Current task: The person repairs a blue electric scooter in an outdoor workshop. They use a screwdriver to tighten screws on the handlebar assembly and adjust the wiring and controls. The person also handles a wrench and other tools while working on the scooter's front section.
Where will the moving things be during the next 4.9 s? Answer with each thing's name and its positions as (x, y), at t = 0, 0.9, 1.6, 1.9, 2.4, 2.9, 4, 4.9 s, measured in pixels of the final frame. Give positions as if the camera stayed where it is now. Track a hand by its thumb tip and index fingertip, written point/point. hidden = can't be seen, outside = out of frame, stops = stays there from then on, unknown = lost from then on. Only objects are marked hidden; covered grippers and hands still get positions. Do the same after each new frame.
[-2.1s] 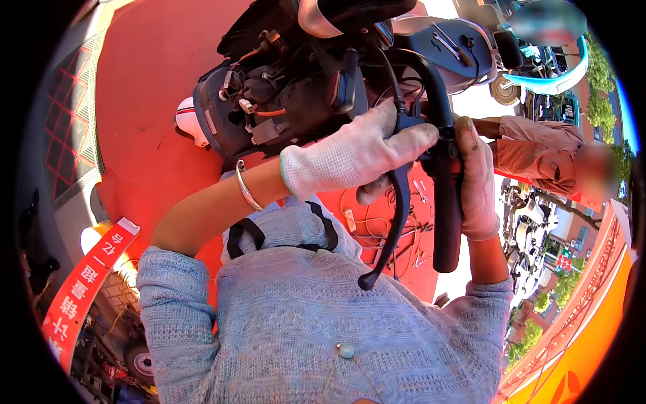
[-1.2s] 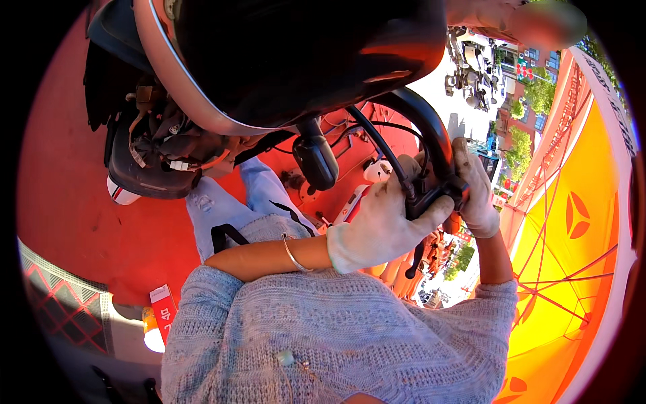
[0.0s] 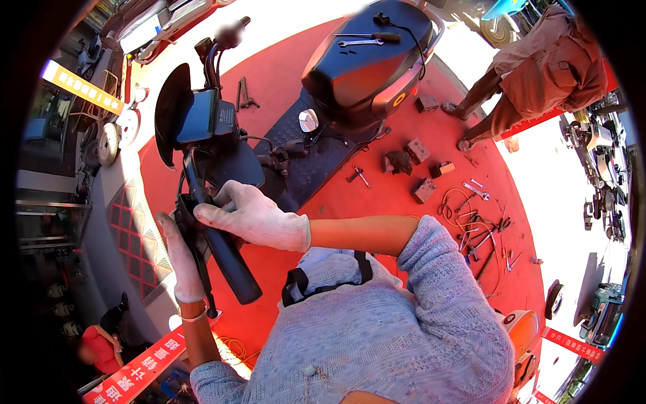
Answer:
black switch housing with cable: (382, 19) (382, 19) (382, 19) (382, 19) (382, 19) (382, 19) (389, 9) (243, 154)
left hand: (159, 210)/(191, 208) (175, 205)/(196, 216) (184, 207)/(204, 213) (176, 206)/(200, 213) (161, 205)/(194, 214) (233, 233)/(177, 229) (209, 258)/(162, 231) (218, 232)/(181, 226)
right hand: (194, 209)/(221, 209) (181, 174)/(206, 191) (187, 182)/(190, 193) (199, 192)/(190, 193) (174, 188)/(172, 206) (172, 190)/(173, 210) (388, 13)/(388, 14) (258, 166)/(229, 140)

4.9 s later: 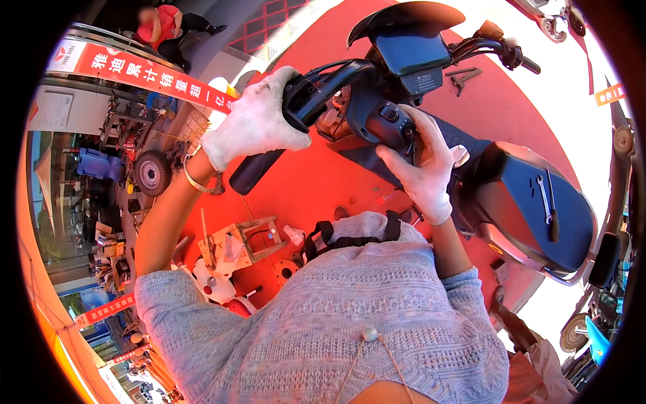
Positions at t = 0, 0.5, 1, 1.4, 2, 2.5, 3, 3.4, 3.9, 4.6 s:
black switch housing with cable: (392, 125) (344, 110) (315, 101) (313, 99) (279, 93) (268, 106) hidden hidden hidden hidden
left hand: (301, 132)/(295, 86) (303, 134)/(295, 88) (304, 134)/(295, 88) (306, 132)/(295, 77) (301, 116)/(293, 74) (297, 122)/(291, 78) (306, 129)/(296, 78) (305, 131)/(290, 77) (305, 130)/(293, 78) (289, 130)/(280, 75)
right hand: (383, 149)/(401, 108) (333, 141)/(359, 93) (320, 130)/(337, 87) (326, 122)/(344, 89) (306, 123)/(335, 116) (487, 123)/(487, 122) (526, 187)/(526, 186) (523, 194)/(525, 192) (527, 192)/(528, 192) (528, 179)/(525, 178)

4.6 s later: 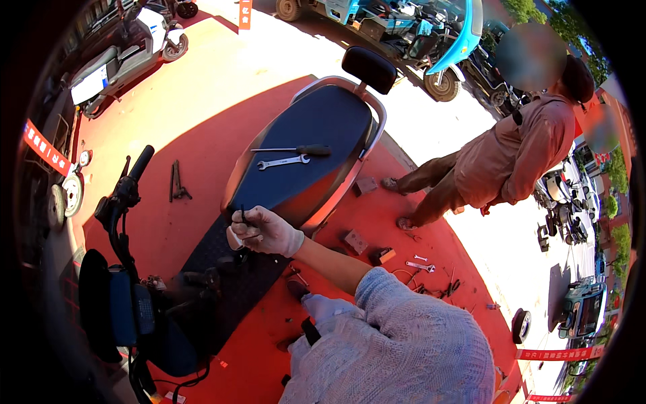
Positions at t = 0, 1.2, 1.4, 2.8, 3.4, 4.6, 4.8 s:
black switch housing with cable: hidden outside outside (165, 397) (167, 398) (159, 381) (160, 380)
small black screws: (242, 213) (164, 387) (168, 383) (133, 374) (148, 375) (148, 370) (150, 370)
left hand: outside/(140, 403) outside/(144, 403) outside (147, 400)/(145, 390) (153, 400)/(143, 385) (149, 388)/(148, 366) (148, 385)/(147, 363)
right hand: (246, 212)/(243, 219) (170, 385)/(173, 385) (174, 381)/(177, 381) (140, 380)/(140, 377) (151, 384)/(149, 373) (150, 374)/(151, 365) (149, 373)/(149, 364)

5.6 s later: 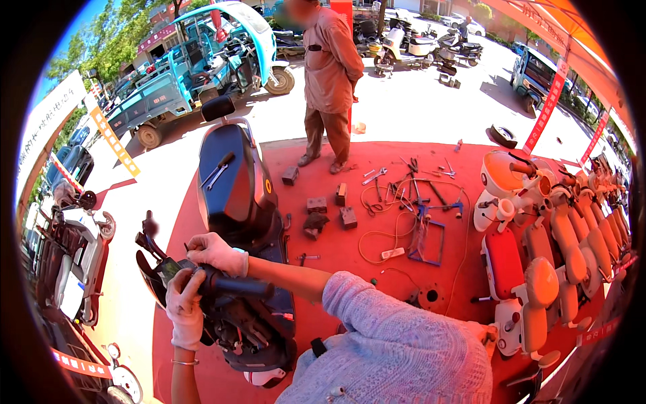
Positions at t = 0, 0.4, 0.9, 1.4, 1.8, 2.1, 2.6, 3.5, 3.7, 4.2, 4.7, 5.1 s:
black switch housing with cable: (205, 280) (212, 276) (211, 281) (215, 279) (211, 277) (215, 274) (216, 274) (226, 265) (231, 258) (230, 261) (229, 269) (227, 262)
left hand: (196, 293)/(199, 272) (200, 291)/(206, 270) (202, 291)/(205, 273) (206, 283)/(211, 268) (212, 293)/(209, 266) (221, 296)/(222, 257) (217, 293)/(221, 261) (230, 281)/(236, 253) (239, 278)/(239, 248) (242, 287)/(238, 255) (239, 289)/(234, 261) (236, 280)/(239, 248)
right hand: (189, 257)/(189, 256) (193, 248)/(198, 249) (244, 261)/(241, 268) (254, 248)/(247, 250) (235, 263)/(239, 252) (233, 260)/(231, 256) (233, 261)/(235, 250) (213, 298)/(227, 296) (214, 284)/(229, 287) (218, 284)/(227, 285) (222, 284)/(231, 286) (218, 282)/(222, 284)

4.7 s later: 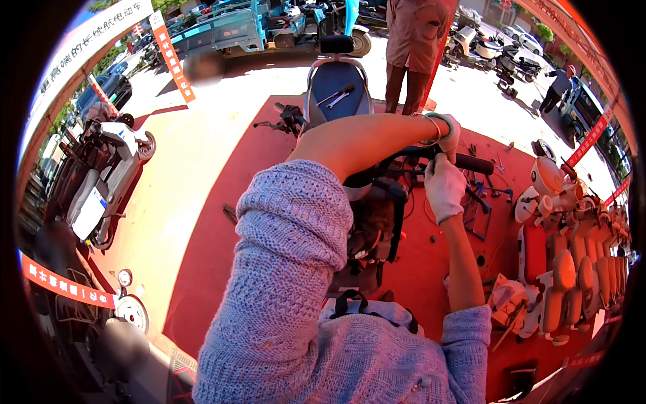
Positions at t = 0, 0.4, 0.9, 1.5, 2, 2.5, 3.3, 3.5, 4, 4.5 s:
black switch housing with cable: (436, 151) (425, 149) (426, 152) (431, 148) (429, 147) (433, 148) (421, 146) (433, 147) (404, 135) (380, 122)
left hand: (447, 168)/(438, 147) (438, 163)/(433, 142) (440, 161)/(431, 143) (439, 159)/(435, 139) (443, 162)/(434, 142) (445, 162)/(436, 143) (433, 158)/(429, 137) (440, 160)/(438, 140) (401, 142)/(408, 128) (386, 142)/(372, 113)
right hand: (430, 162)/(437, 166) (426, 161)/(432, 162) (425, 161)/(430, 161) (428, 159)/(437, 160) (423, 159)/(433, 163) (425, 156)/(432, 157) (421, 166)/(433, 160) (457, 226)/(460, 225) (472, 318)/(472, 314) (501, 312)/(500, 312)

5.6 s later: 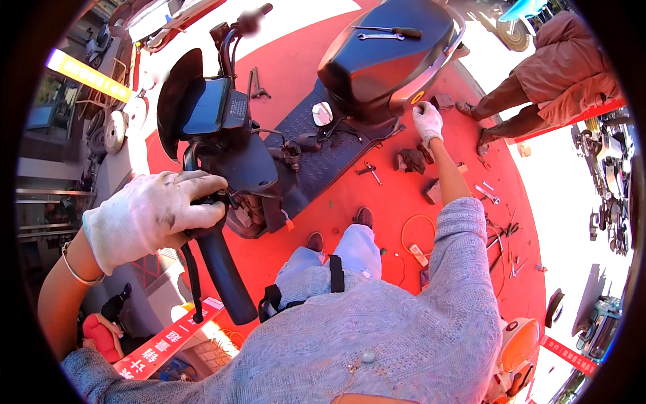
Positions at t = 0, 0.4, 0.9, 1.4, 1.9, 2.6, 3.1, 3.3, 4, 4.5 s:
long screwdriver with dark handle: (394, 30) (385, 30) (411, 34) (391, 139) (348, 285) (228, 286) (202, 314) (185, 311) (172, 265) (176, 260)
black switch housing with cable: (207, 209) (210, 221) (216, 218) (209, 216) (225, 222) (281, 222) (250, 213) (252, 226) (238, 231) (244, 229)
left hand: (190, 229)/(211, 212) (205, 233)/(206, 209) (204, 234)/(211, 197) (205, 239)/(226, 223) (211, 226)/(240, 201) (261, 243)/(318, 214) (232, 240)/(279, 208) (234, 251)/(280, 217) (214, 262)/(261, 240) (225, 259)/(261, 230)
right hand: (416, 107)/(420, 104) (410, 32)/(404, 23) (412, 47)/(421, 49) (401, 171)/(398, 175) (351, 283)/(347, 288) (215, 292)/(228, 300) (191, 324)/(205, 333) (175, 319)/(191, 327) (167, 280)/(180, 289) (169, 274)/(184, 282)

